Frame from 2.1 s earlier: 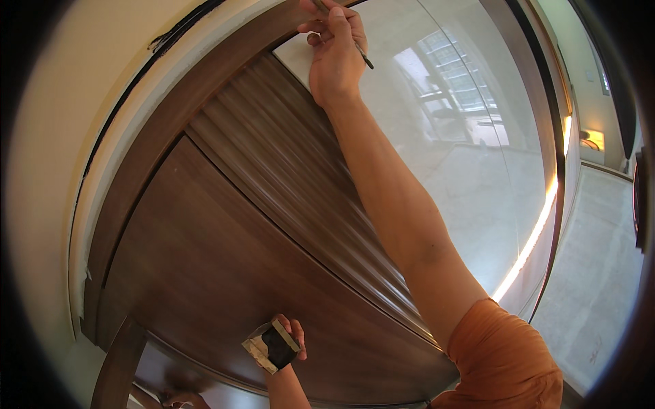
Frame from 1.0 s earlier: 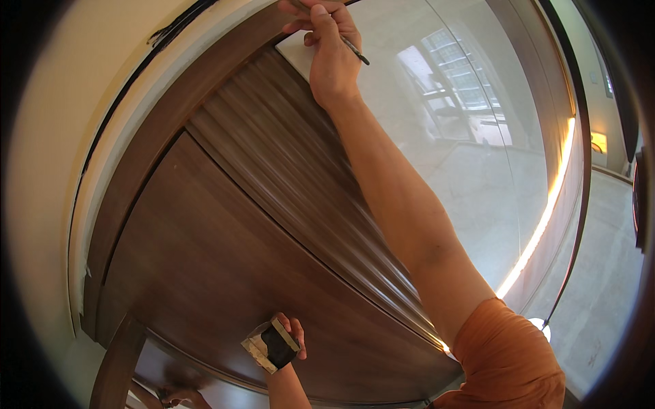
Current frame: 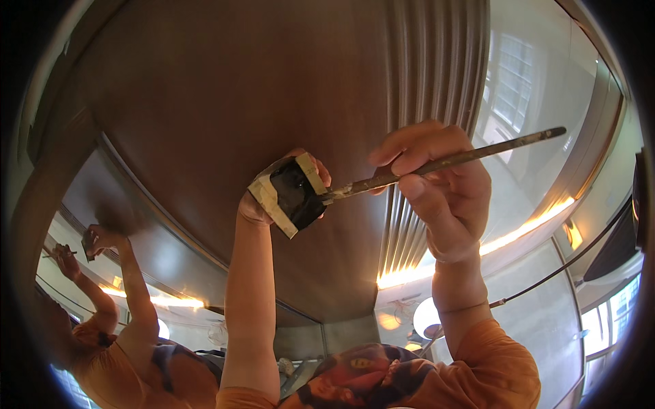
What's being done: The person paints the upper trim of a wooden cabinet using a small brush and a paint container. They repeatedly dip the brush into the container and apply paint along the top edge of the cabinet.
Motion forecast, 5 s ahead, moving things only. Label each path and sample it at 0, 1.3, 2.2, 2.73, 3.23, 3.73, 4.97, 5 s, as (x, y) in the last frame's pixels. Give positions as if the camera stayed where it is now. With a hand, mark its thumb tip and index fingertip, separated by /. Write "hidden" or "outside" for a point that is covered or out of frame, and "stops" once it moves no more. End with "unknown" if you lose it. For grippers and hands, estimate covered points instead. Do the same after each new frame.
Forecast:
thin paintbrush: (440, 164) (402, 124) hidden hidden hidden hidden hidden hidden
small taped paint container: (291, 193) (275, 193) (267, 192) stops
left hand: (258, 221)/(308, 157) (245, 216)/(302, 169) (239, 208)/(289, 175) stops
right hand: (401, 182)/(400, 163) (380, 135)/(372, 118) unknown

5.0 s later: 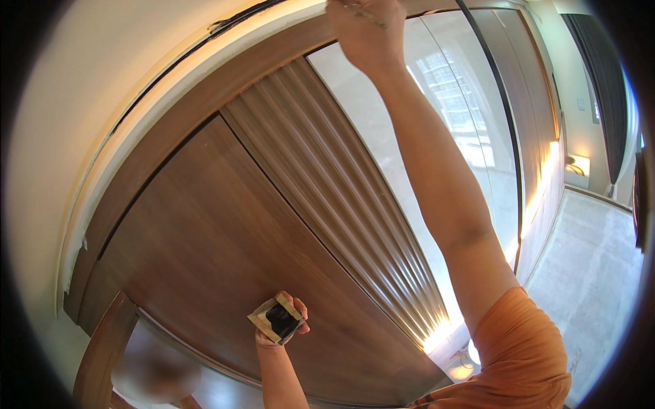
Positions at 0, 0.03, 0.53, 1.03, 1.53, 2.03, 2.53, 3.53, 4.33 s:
thin paintbrush: (348, 7) (343, 9) (386, 1) (309, 41) (249, 75) (323, 15) (273, 63) hidden hidden
right hand: outside outside outside (300, 32)/(290, 18) (234, 68)/(219, 57) (298, 17)/(287, 13) (264, 56)/(252, 49) outside outside

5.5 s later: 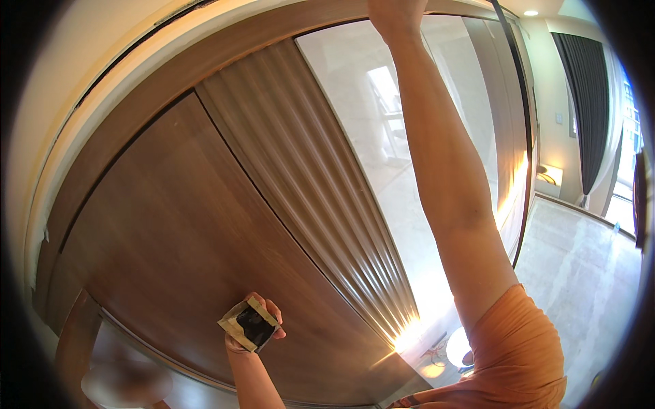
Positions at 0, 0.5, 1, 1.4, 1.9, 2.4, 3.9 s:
thin paintbrush: hidden hidden (390, 273) (390, 353) (374, 380) (378, 385) (445, 385)
small taped paint container: (250, 325) (249, 324) (244, 316) (256, 353) (258, 397) (243, 402) (251, 394)
left hand: (236, 343)/(261, 301) (237, 343)/(260, 302) (229, 333)/(255, 298) (246, 365)/(259, 334) (273, 403)/(257, 385) outside/(233, 393) outside/(245, 384)
right hand: outside outside (364, 274)/(363, 266) (371, 364)/(368, 358) (367, 384)/(355, 378) (373, 392)/(365, 386) (437, 391)/(422, 381)

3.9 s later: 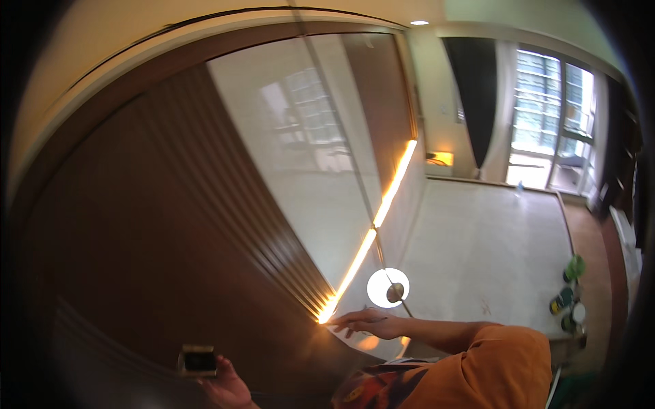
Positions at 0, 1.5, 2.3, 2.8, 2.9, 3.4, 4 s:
thin paintbrush: (356, 322) (230, 306) (211, 211) (226, 6) (226, 4) outside hidden
small taped paint container: (199, 361) (212, 363) (197, 363) (281, 344) stops
left hand: (200, 379)/(191, 354) (213, 385)/(204, 357) (202, 382)/(191, 360) (275, 360)/(275, 336) (281, 359)/(280, 335) (286, 356)/(277, 335) (285, 356)/(276, 333)
right hand: (351, 328)/(334, 323) (220, 337)/(219, 333) (190, 222)/(196, 227) (175, 9)/(176, 11) (171, 9)/(173, 10) (182, 6)/(186, 6) (129, 29)/(132, 25)

